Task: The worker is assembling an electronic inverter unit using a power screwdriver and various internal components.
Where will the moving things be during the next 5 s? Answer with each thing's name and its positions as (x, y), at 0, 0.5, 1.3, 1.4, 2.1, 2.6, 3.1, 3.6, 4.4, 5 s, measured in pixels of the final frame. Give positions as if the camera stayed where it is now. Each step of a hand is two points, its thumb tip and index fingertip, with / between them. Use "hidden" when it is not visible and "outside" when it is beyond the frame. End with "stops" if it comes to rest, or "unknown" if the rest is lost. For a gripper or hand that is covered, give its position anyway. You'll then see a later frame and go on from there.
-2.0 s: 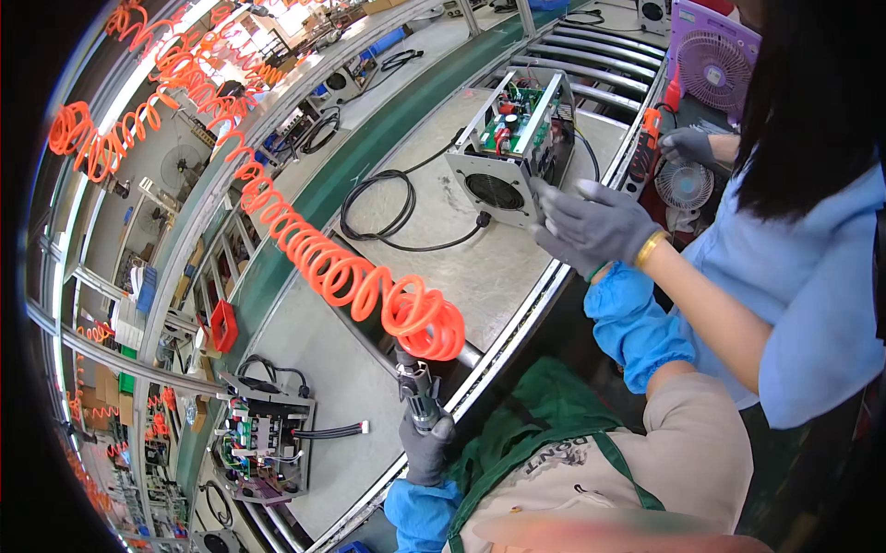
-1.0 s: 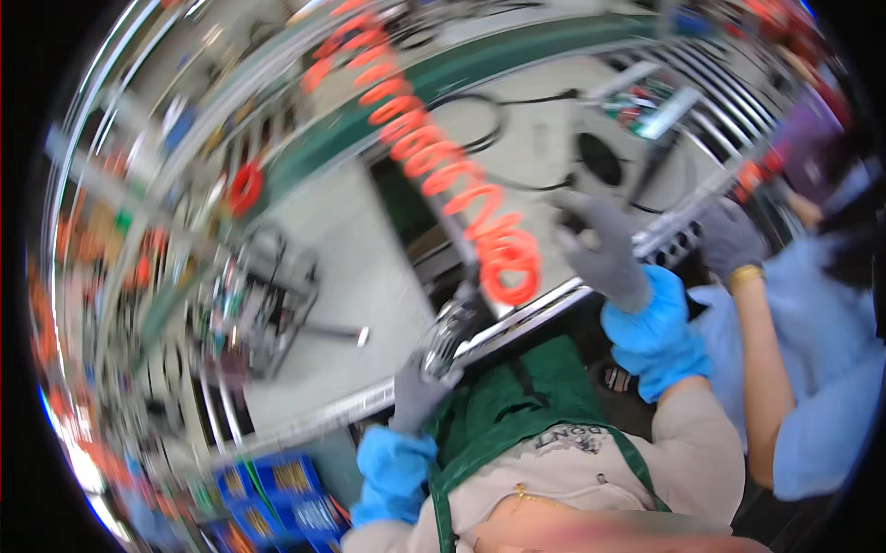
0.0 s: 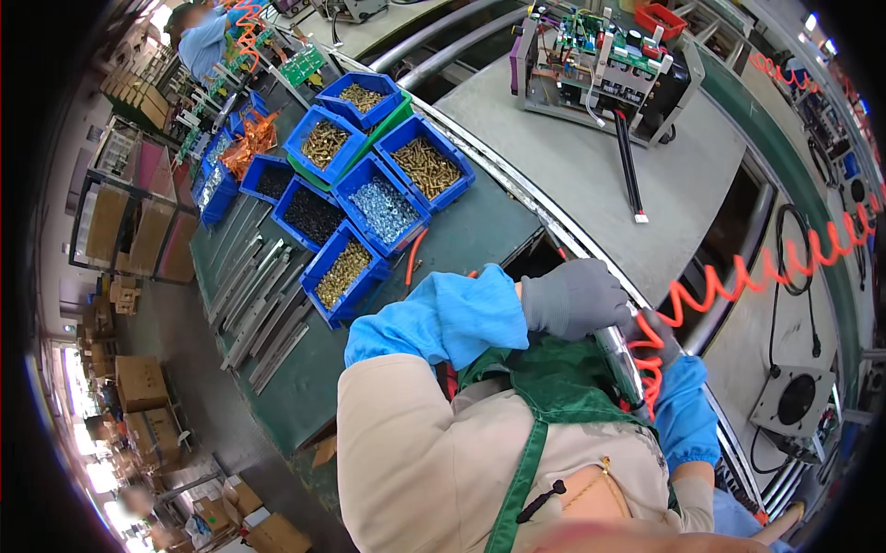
silver pneumatic screwdriver: (619, 357) (565, 274) (619, 261) (617, 261) (614, 266) (635, 290) (650, 252) (636, 272) (646, 296) (646, 295)
left hand: (598, 324)/(607, 316) (533, 278)/(543, 257) (421, 163)/(417, 150) (421, 164)/(416, 152) (418, 148)/(410, 136) (417, 118)/(412, 106) (733, 373)/(740, 375) (738, 382)/(755, 375) (376, 205)/(370, 200) (309, 228)/(306, 208)
right hand: (659, 331)/(616, 337) (730, 301)/(737, 293) (615, 289)/(624, 274) (615, 288)/(624, 273) (610, 297)/(618, 278) (628, 322)/(637, 303) (641, 343)/(648, 334) (705, 344)/(712, 328) (644, 324)/(649, 302) (645, 324)/(649, 303)

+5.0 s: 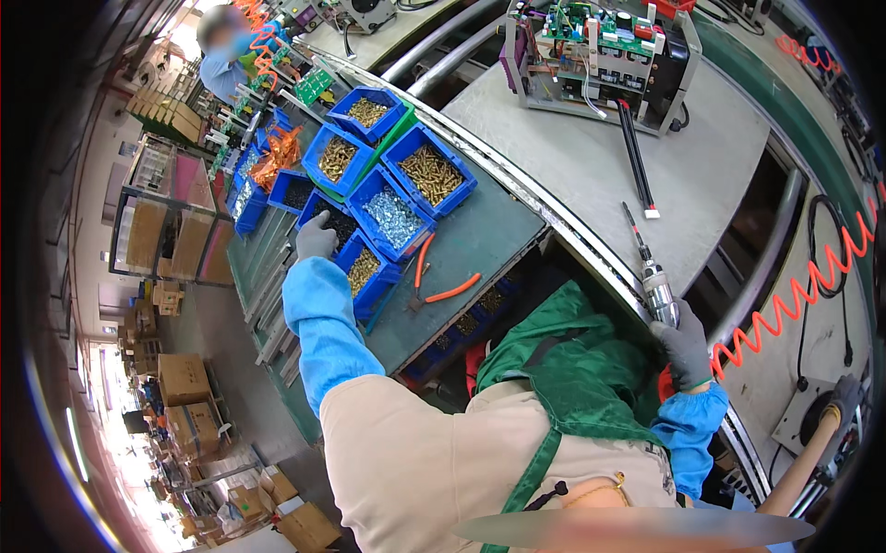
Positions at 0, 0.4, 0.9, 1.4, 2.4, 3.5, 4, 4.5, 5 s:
silver pneumatic screwdriver: (659, 296) (659, 297) (658, 298) (650, 300) (637, 245) (641, 295) stops
few small black screws: hidden hidden (336, 217) (366, 166) (765, 383) hidden hidden hidden hidden
left hand: (331, 236)/(328, 217) (337, 221)/(335, 219) (339, 219)/(333, 215) (379, 171)/(385, 166) (758, 375)/(761, 374) (626, 223)/(630, 212) (317, 219)/(317, 218) (306, 206)/(316, 204) (337, 226)/(324, 227)
right hand: (657, 328)/(663, 305) (655, 328)/(665, 302) (655, 330)/(665, 303) (644, 329)/(658, 293) (632, 372)/(639, 358) (639, 331)/(657, 297) (647, 333)/(665, 298) stops

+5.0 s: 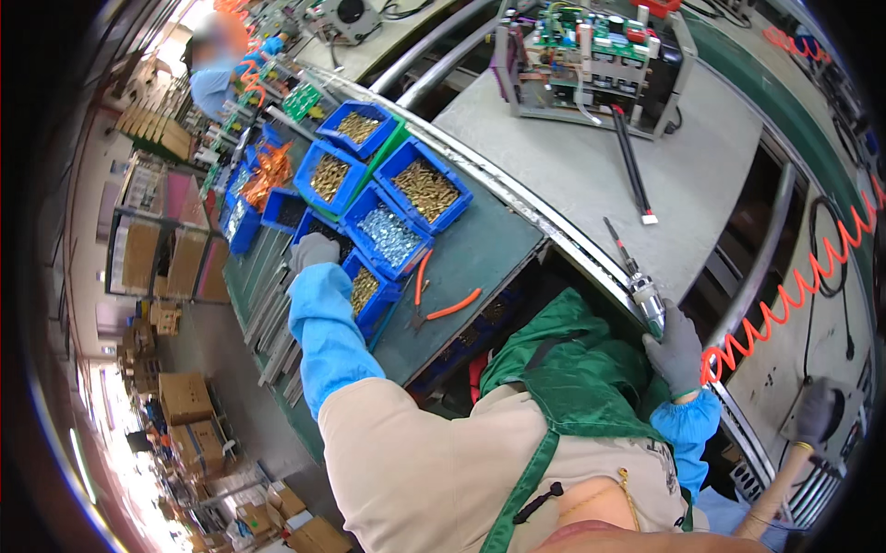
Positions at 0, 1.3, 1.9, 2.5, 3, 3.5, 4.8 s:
silver pneumatic screwdriver: (647, 301) (640, 306) (626, 290) (632, 290) (637, 290) (698, 255) (710, 161)
grey conveyor pallet board: (612, 166) (612, 166) (612, 166) (612, 166) (612, 166) (612, 166) (604, 150)
left hand: (333, 244)/(320, 246) (303, 229)/(295, 223) (493, 132)/(501, 116) (754, 373)/(760, 373) (679, 272)/(700, 254) (659, 315)/(665, 299) (516, 84)/(503, 64)
right hand: (649, 339)/(667, 302) (643, 339)/(659, 302) (636, 334)/(647, 306) (623, 339)/(630, 321) (644, 332)/(648, 310) (775, 318)/(829, 311) (699, 152)/(697, 132)

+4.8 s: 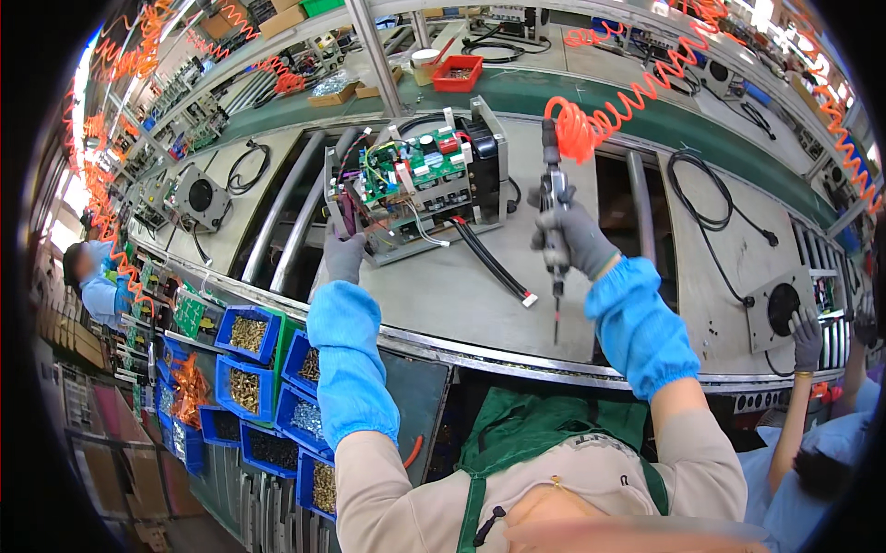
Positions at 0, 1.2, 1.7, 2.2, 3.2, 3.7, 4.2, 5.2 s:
silver pneumatic screwdriver: (555, 221) (624, 278) (606, 283) (578, 291) stops
open inverter unit with purple front panel: (418, 182) (516, 224) (520, 229) (514, 226) stops
grey conveyor pallet board: (464, 249) (547, 256) (529, 262) stops
left hand: (363, 235)/(344, 219) (436, 281)/(422, 261) (446, 285)/(428, 264) (474, 293)/(462, 276) (484, 292)/(458, 269) (489, 297)/(465, 277) (480, 270)/(470, 258) (479, 271)/(481, 248)
right hand: (542, 222)/(533, 201) (616, 268)/(612, 267) (625, 243)/(631, 233) (571, 176)/(565, 158) (476, 268)/(463, 267) (483, 263)/(473, 257) (476, 243)/(474, 236) (479, 231)/(481, 226)

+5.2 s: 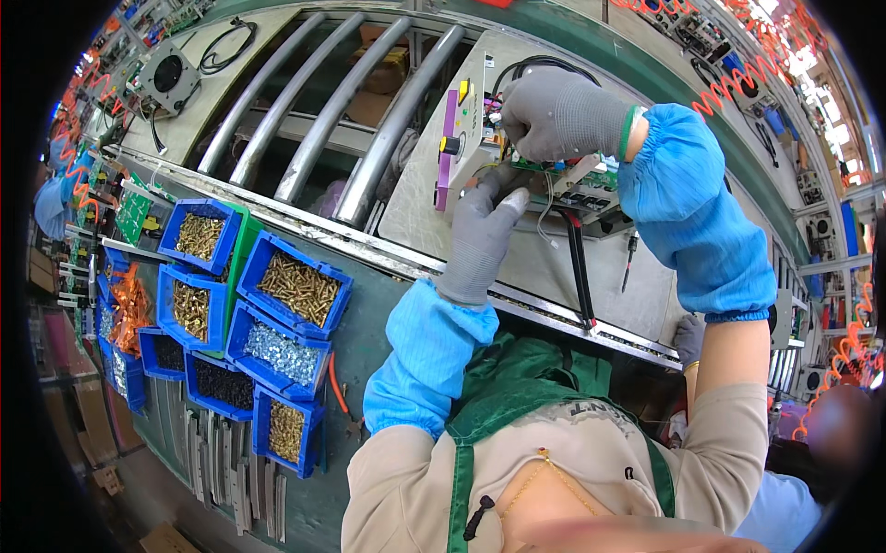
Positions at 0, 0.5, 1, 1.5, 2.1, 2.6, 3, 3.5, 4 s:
black-sleeved cable with white connector: (580, 270) (580, 270) (581, 274) (599, 265) (581, 225) (573, 221) (591, 178) (587, 178) (583, 177)
left hand: (523, 192)/(523, 166) (521, 195)/(520, 168) (555, 229)/(555, 221) (597, 295)/(603, 266) (584, 244)/(571, 212) (548, 221)/(548, 177) (555, 216)/(551, 191) (544, 174)/(556, 174) (547, 172)/(558, 171)
right hand: (533, 146)/(533, 142) (529, 154)/(531, 141) (586, 272)/(588, 259) (588, 264)/(571, 234) (579, 224)/(570, 182) (568, 208)/(566, 190) (572, 150)/(578, 143) (569, 145)/(570, 131) (565, 138)/(566, 130)

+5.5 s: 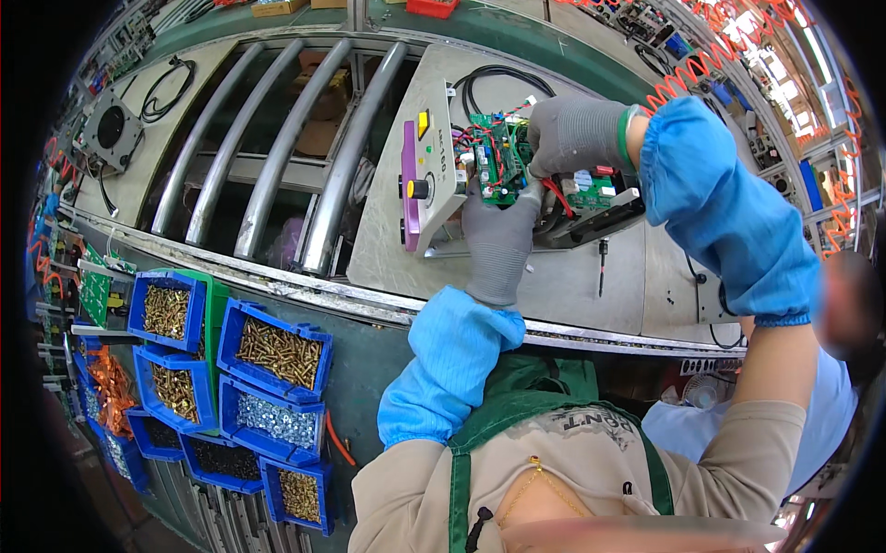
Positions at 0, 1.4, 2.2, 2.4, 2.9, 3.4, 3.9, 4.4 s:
silver pneumatic screwdriver: (604, 245) (604, 245) (591, 223) (588, 214) (581, 281) (572, 370) (557, 358) (561, 346)
open inverter unit with purple front panel: (523, 173) (527, 180) (528, 179) (528, 179) (528, 179) (528, 179) (551, 187) (540, 213)
black-sleeved cable with white connector: (558, 194) (560, 206) stops
left hand: (535, 183)/(515, 168) (522, 202)/(513, 177) (507, 269)/(502, 246) (545, 297)/(537, 273) (571, 327)/(551, 300) (536, 360)/(547, 342) (548, 185)/(462, 136) (380, 294)/(358, 252)
right hand: (544, 168)/(558, 159) (542, 174)/(554, 171) (586, 214)/(603, 209) (586, 212)/(592, 209) (596, 331)/(589, 317) (602, 397)/(541, 386) (580, 372)/(537, 352) (587, 359)/(545, 325)

